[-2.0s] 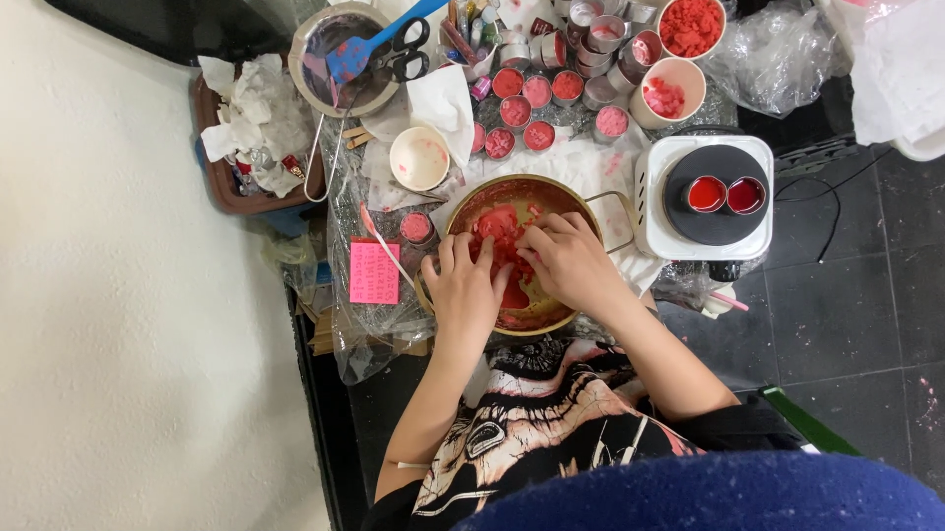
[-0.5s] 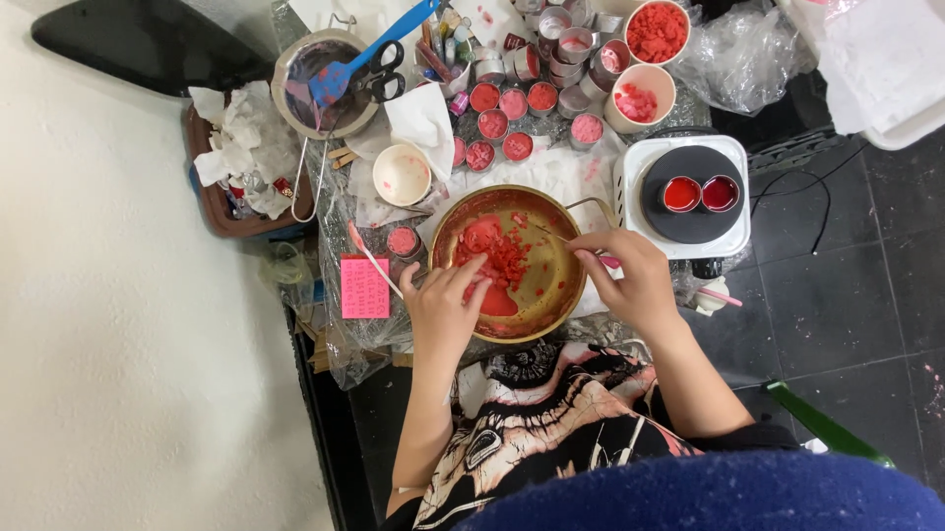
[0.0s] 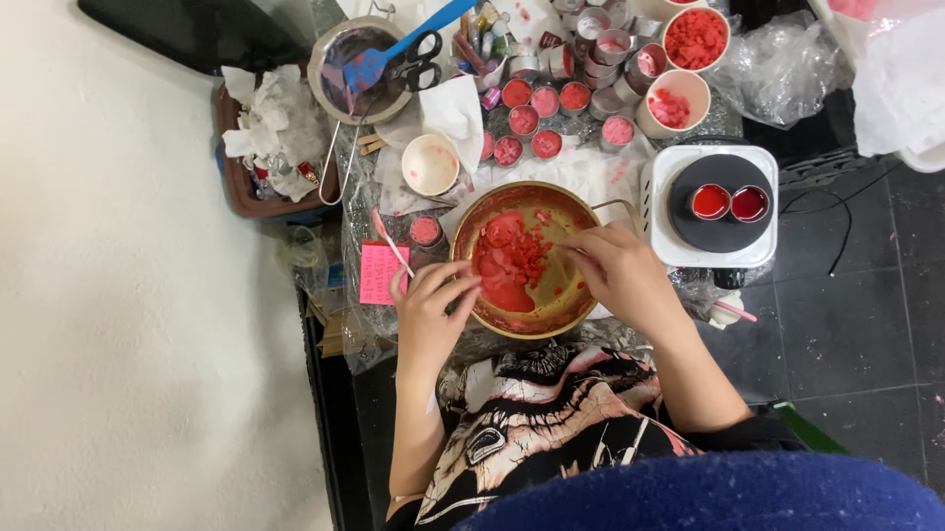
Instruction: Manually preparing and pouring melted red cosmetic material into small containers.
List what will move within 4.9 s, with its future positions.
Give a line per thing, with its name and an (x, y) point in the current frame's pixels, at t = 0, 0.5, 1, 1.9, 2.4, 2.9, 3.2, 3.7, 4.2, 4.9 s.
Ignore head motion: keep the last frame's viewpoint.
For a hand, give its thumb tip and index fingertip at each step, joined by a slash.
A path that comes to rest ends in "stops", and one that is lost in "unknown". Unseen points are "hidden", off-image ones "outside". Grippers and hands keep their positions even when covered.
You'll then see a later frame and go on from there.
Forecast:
metal tweezers: hidden hidden hidden (404, 247) (485, 217) (519, 224) (507, 225) (509, 231) (560, 219) (528, 256)
thin candle wick: (546, 243) (531, 242) (495, 218) (544, 209) (514, 254) hidden hidden hidden hidden hidden
left hand: (476, 289)/(475, 281) (400, 231)/(393, 215) (412, 211)/(403, 202) (410, 267)/(402, 256) (503, 250)/(511, 243) (526, 269)/(521, 262) (524, 264)/(516, 260) (510, 265)/(515, 269) (466, 270)/(471, 273) (502, 258)/(497, 240)
right hand: (572, 261)/(563, 245) (559, 257)/(540, 241) (540, 243)/(530, 232) (575, 219)/(567, 208) (537, 270)/(553, 266) (532, 259)/(528, 243) (539, 253)/(539, 243) (532, 254)/(532, 243) (558, 230)/(541, 225) (529, 270)/(532, 251)

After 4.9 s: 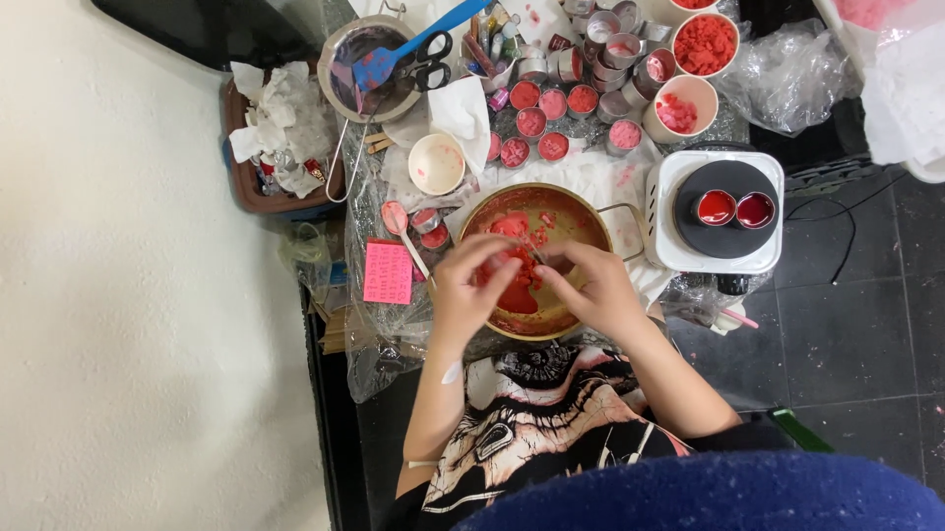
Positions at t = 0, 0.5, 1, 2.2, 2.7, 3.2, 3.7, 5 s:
metal tweezers: (540, 258) (538, 259) (545, 252) (609, 263) (745, 224) (738, 225) (735, 228) (556, 259)
small tin of bright red wax: (715, 208) (715, 208) (715, 208) (715, 208) (715, 208) (715, 208) (717, 209) (524, 253)
left hand: (514, 260)/(509, 241) (512, 249)/(510, 241) (524, 258)/(517, 244) (505, 271)/(490, 277) (503, 267)/(494, 253) (501, 266)/(492, 252) (503, 266)/(492, 252) (475, 249)/(463, 229)
right hand: (541, 272)/(544, 253) (544, 275)/(551, 259) (553, 266)/(553, 249) (614, 272)/(618, 252) (747, 231)/(752, 216) (742, 229)/(746, 221) (743, 230)/(749, 224) (567, 261)/(568, 255)

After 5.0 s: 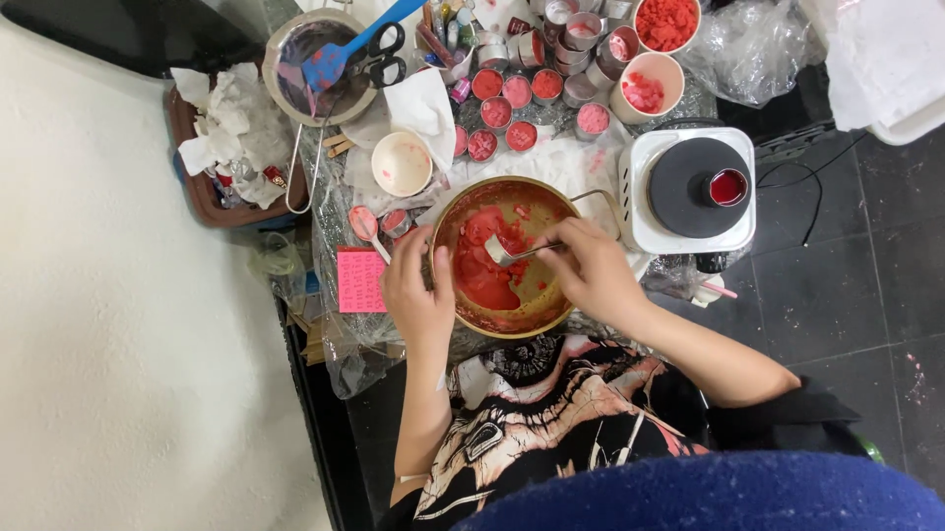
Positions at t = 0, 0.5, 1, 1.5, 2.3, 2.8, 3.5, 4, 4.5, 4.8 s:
metal tweezers: (532, 252) (530, 230) (533, 229) (537, 232) (594, 129) outside (665, 11) (744, 175) (741, 201) (740, 200)
small tin of bright red wax: (498, 249) (502, 227) (505, 225) (510, 230) (571, 127) (606, 6) hidden hidden hidden hidden
left hand: (446, 248)/(433, 228) (427, 247)/(423, 227) (429, 245)/(426, 232) (439, 245)/(428, 233) stops
right hand: (543, 254)/(544, 247) (543, 232)/(538, 241) (546, 230)/(540, 240) (552, 237)/(549, 245) (606, 140)/(609, 133) (634, 11)/(643, 1) (674, 14)/(685, 12) (745, 184)/(762, 178) (737, 208)/(757, 200) (730, 203)/(751, 198)

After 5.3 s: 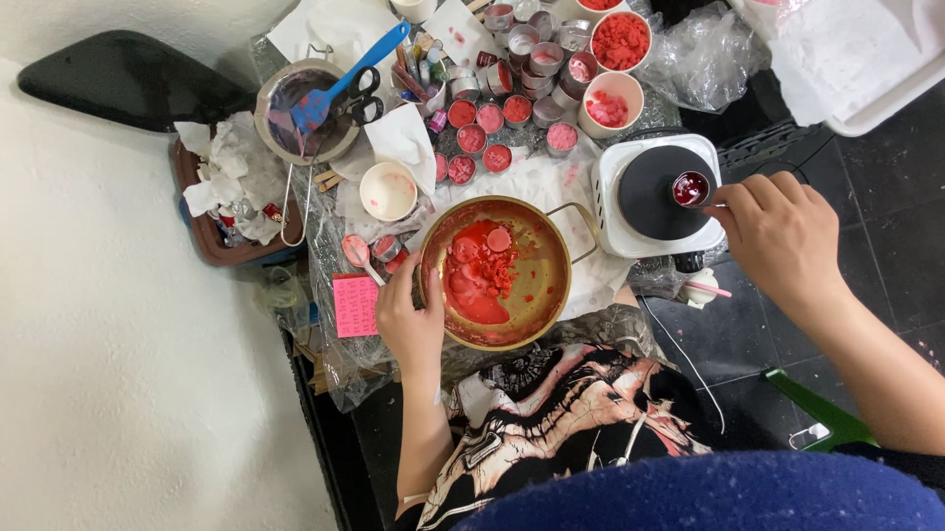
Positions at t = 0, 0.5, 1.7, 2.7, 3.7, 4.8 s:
metal tweezers: (712, 205) (711, 208) (497, 267) (513, 243) (515, 251) (605, 48)
small tin of dark red wax: (690, 189) (687, 189) (472, 268) (488, 242) (488, 250) (581, 47)
right hand: (708, 208)/(723, 207) (707, 209)/(724, 208) (507, 267)/(516, 265) (526, 241)/(531, 255) (529, 248)/(532, 261) (600, 55)/(621, 35)

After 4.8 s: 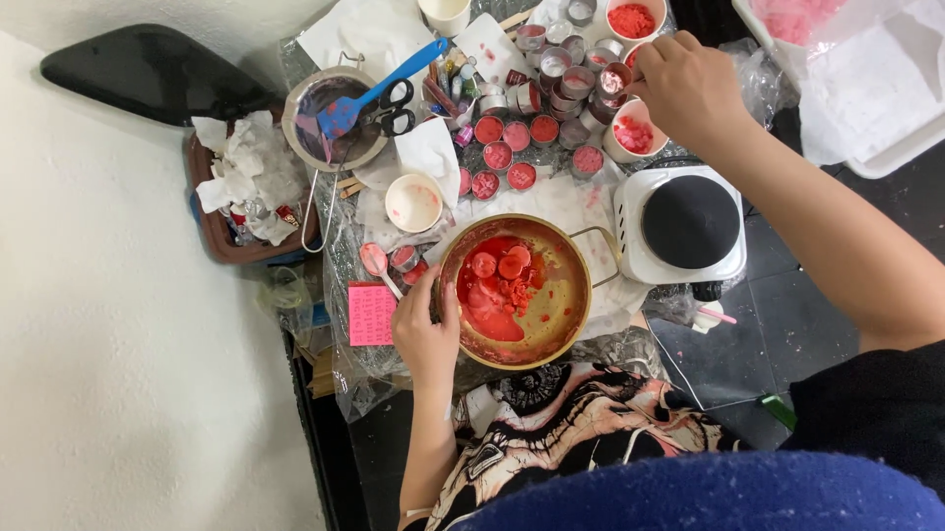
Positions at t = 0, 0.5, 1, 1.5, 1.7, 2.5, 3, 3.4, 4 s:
metal tweezers: (633, 84) (648, 82) (654, 189) (595, 278) (602, 289) (544, 316) (524, 283) (517, 265) hidden
metal tin of the pink tealight: (403, 258) (403, 258) (403, 258) (403, 258) (403, 258) (403, 258) (403, 258) (405, 277) (442, 285)
left hand: (448, 284)/(434, 269) (449, 283)/(436, 268) (481, 308)/(472, 305) (466, 318)/(475, 294) (474, 313)/(474, 307) (493, 302)/(485, 299) (384, 330)/(370, 312) (416, 291)/(402, 286) (425, 294)/(429, 260)
right hand: (628, 90)/(651, 73) (648, 92)/(668, 78) (647, 207)/(659, 185) (603, 292)/(611, 272) (613, 305)/(619, 288) (555, 324)/(558, 308) (544, 294)/(535, 274) (530, 278)/(530, 268) (527, 240)/(523, 231)

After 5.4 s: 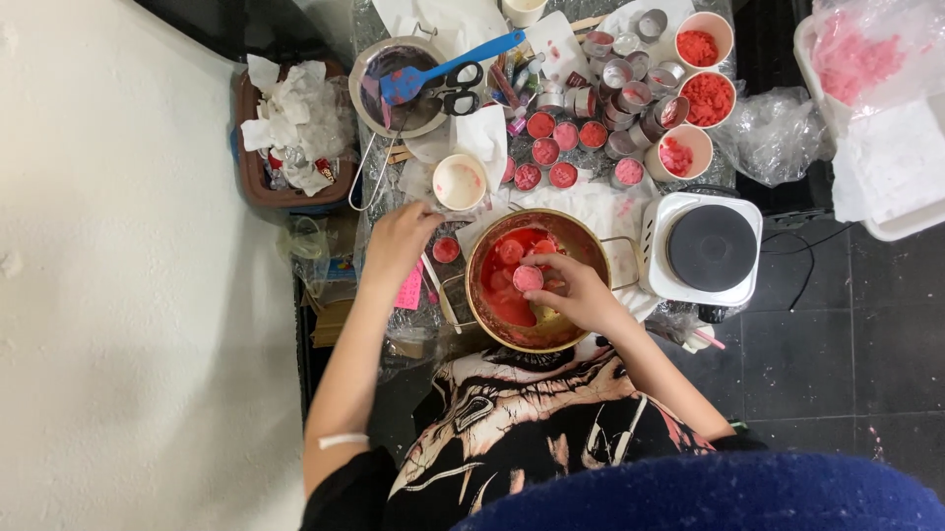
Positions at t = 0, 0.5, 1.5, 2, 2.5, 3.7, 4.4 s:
pink wax disc: (527, 279) (530, 281) (553, 267) (547, 269) stops
left hand: (432, 226)/(439, 218) (443, 229)/(455, 221) (512, 300)/(518, 289) (468, 261)/(467, 253) (439, 222)/(450, 216) (429, 222)/(439, 215) (428, 224)/(433, 220)
right hand: (529, 297)/(526, 263) (532, 298)/(527, 265) (552, 285)/(555, 247) (546, 287)/(547, 251) stops

